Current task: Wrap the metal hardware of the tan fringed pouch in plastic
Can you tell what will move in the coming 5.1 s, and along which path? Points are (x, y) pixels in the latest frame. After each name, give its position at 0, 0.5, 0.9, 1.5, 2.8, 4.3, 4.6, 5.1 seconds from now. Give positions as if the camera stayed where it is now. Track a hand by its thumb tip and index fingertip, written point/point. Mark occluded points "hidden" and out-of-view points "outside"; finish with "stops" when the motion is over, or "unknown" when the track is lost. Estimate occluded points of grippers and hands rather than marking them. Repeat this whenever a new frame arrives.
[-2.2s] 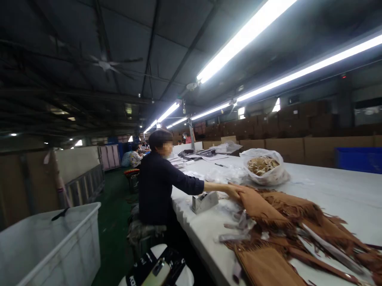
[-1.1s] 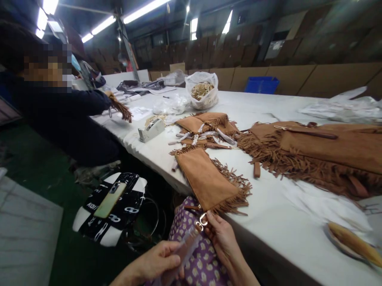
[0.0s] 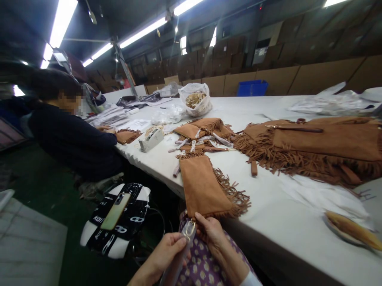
tan fringed pouch: (204, 187) (204, 188) (203, 184) (202, 178) stops
brown wrist strap with gold clasp: (181, 251) (183, 252) (186, 251) (188, 254) hidden (190, 231) (189, 231) (190, 227)
long clear plastic sleeve: (180, 253) (182, 254) (185, 254) (187, 255) hidden (189, 233) (188, 233) (190, 228)
left hand: (189, 236)/(189, 248) (193, 227)/(193, 238) (196, 223)/(195, 231) (193, 220)/(194, 224) (161, 242)/(167, 245) (193, 216)/(196, 228) (192, 215)/(195, 229) (194, 215)/(198, 227)

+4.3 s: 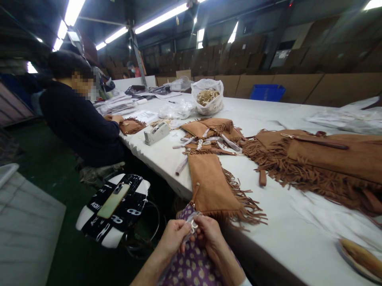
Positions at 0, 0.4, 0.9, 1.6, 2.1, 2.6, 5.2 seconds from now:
brown wrist strap with gold clasp: (189, 234) (188, 235) (189, 230) (191, 231) (191, 226) (180, 244) (201, 231)
long clear plastic sleeve: (187, 236) (186, 237) (189, 231) (190, 233) (170, 248) (177, 247) (201, 231)
left hand: (194, 220)/(195, 233) (193, 219)/(194, 233) (194, 218)/(197, 231) (191, 223)/(192, 217) (191, 229)/(198, 220) (164, 242)/(166, 235) (203, 232)/(202, 245)

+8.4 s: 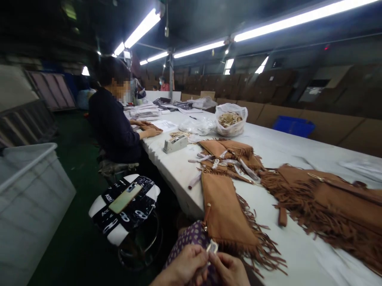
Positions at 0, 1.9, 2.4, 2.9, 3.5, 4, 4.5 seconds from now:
tan fringed pouch: (226, 210) (226, 210) (226, 210) (238, 221) (239, 220) (235, 219) (228, 220)
brown wrist strap with gold clasp: (209, 254) hidden outside outside outside outside outside
long clear plastic sleeve: (209, 254) hidden outside outside outside outside outside

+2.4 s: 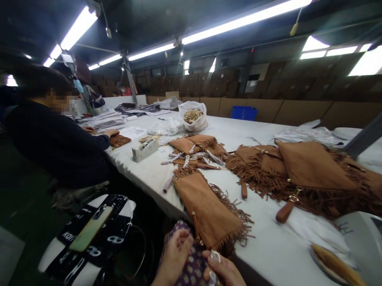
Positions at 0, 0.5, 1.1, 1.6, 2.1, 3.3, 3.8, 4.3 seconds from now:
brown wrist strap with gold clasp: (213, 269) (220, 273) (220, 269) (225, 273) (222, 280) hidden hidden (224, 277)
long clear plastic sleeve: (213, 273) (220, 280) (221, 272) (225, 276) (222, 282) hidden hidden (224, 280)
left hand: (191, 234)/(190, 234) (204, 231)/(201, 235) (215, 245)/(218, 249) (221, 254)/(223, 245) (219, 252)/(218, 247) unknown
right hand: (209, 254)/(200, 253) (214, 252)/(215, 266) (217, 233)/(211, 236) (225, 240)/(222, 241) (334, 278)/(339, 274) unknown

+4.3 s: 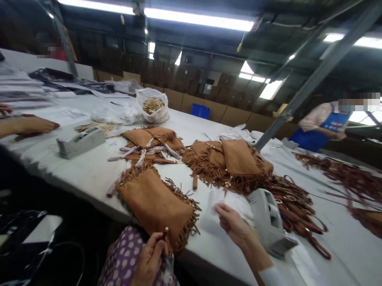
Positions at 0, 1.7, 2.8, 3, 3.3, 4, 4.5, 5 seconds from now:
brown wrist strap with gold clasp: (169, 269) (166, 273) (165, 274) (165, 275) (164, 279) outside outside outside
long clear plastic sleeve: (169, 271) (166, 277) (165, 278) (165, 278) (164, 282) outside outside outside
small clear plastic sleeve: (215, 205) hidden (172, 223) (176, 221) (176, 221) (169, 233) outside outside
left hand: (163, 238)/(166, 241) (162, 235)/(166, 240) (163, 236)/(166, 240) (163, 236)/(166, 239) (163, 235)/(166, 239) (162, 246)/(159, 239) (130, 253)/(139, 279) (143, 273)/outside

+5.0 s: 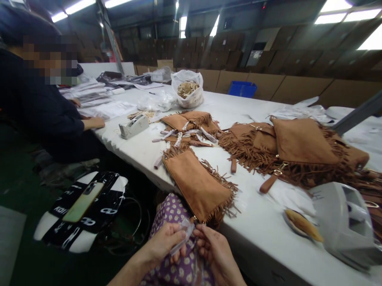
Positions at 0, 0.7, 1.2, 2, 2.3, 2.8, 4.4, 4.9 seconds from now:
small clear plastic sleeve: (181, 238) (182, 240) (185, 234) (184, 232) (184, 229) (184, 224) (185, 211) (183, 216)
left hand: (189, 230)/(188, 241) (191, 233)/(188, 244) (194, 219)/(187, 233) (195, 214)/(191, 223) (191, 207)/(188, 216) (190, 214)/(187, 228) (186, 215)/(186, 217) unknown
right hand: (199, 224)/(195, 227) (192, 211)/(189, 224) (200, 220)/(195, 226) (195, 215)/(189, 225) (190, 214)/(190, 222) (193, 213)/(193, 227) unknown

